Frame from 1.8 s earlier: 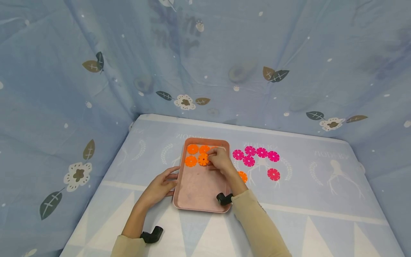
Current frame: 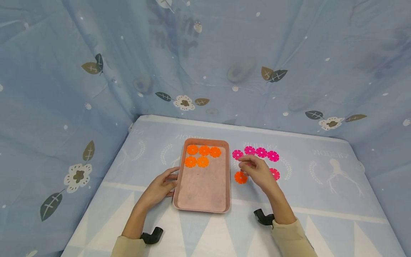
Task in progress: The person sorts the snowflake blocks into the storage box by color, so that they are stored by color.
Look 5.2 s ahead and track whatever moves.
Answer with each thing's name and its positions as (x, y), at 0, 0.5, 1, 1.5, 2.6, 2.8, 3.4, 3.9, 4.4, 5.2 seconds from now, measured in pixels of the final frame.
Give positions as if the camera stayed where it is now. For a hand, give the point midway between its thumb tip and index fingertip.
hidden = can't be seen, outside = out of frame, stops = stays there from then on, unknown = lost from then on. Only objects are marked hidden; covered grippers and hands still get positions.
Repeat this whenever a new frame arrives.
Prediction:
orange snowflake block: (241, 177) (241, 177) (240, 177) (240, 177) (241, 173) (240, 166) (221, 150) (212, 155) (215, 160) (216, 164)
right hand: (237, 163) (243, 168) (240, 176) (241, 176) (242, 168) (240, 162) (221, 145) (208, 149) (210, 153) (218, 151)

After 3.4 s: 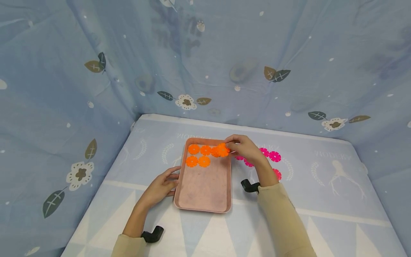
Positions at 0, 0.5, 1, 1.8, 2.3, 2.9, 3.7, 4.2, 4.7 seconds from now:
orange snowflake block: (223, 150) (213, 155) (216, 159) (217, 164) stops
right hand: (223, 145) (210, 149) (211, 153) (219, 150) (234, 148) (256, 157) (276, 167) (279, 170) (275, 175)

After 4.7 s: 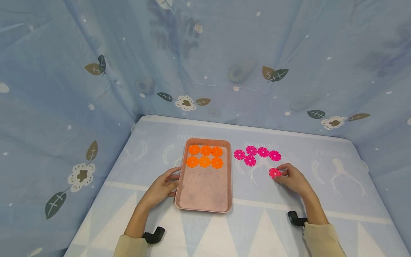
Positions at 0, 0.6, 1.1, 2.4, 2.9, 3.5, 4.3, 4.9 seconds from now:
coral pink snowflake block: (275, 173) (275, 175) (275, 175) (246, 164) (222, 158) (196, 165) (190, 177) (191, 177)
right hand: (275, 174) (278, 173) (279, 173) (248, 160) (223, 154) (196, 160) (191, 171) (204, 159)

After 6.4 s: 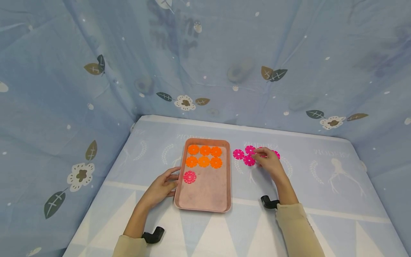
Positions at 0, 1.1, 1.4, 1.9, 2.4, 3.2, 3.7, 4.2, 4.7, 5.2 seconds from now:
magenta snowflake block: (249, 161) (249, 160) (249, 159) (249, 161) (250, 160) (239, 147) (224, 146) (209, 153) (203, 166) (203, 175)
right hand: (252, 154) (250, 161) (251, 161) (253, 160) (254, 159) (243, 145) (227, 143) (211, 150) (202, 161) (201, 169)

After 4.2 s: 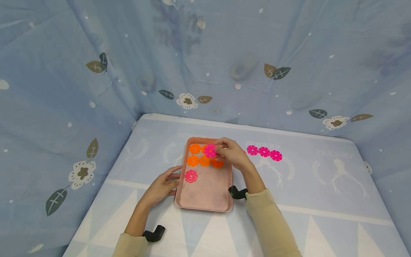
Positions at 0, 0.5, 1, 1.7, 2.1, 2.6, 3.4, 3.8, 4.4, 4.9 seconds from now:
magenta snowflake block: (211, 151) (204, 164) (205, 173) stops
right hand: (212, 148) (204, 159) (203, 167) (212, 160) (228, 155) (246, 156) (271, 154) (277, 153) (276, 155) (279, 154)

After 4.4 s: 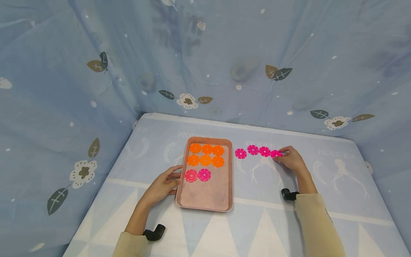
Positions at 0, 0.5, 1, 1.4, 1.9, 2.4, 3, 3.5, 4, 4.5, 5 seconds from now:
magenta snowflake block: (276, 153) (276, 156) (274, 157) (268, 155) (253, 153) (238, 152) (217, 155) (215, 169) (218, 173) stops
right hand: (277, 155) (280, 154) (279, 153) (271, 151) (255, 149) (239, 148) (217, 150) (210, 162) (212, 168) (218, 157) (233, 152)

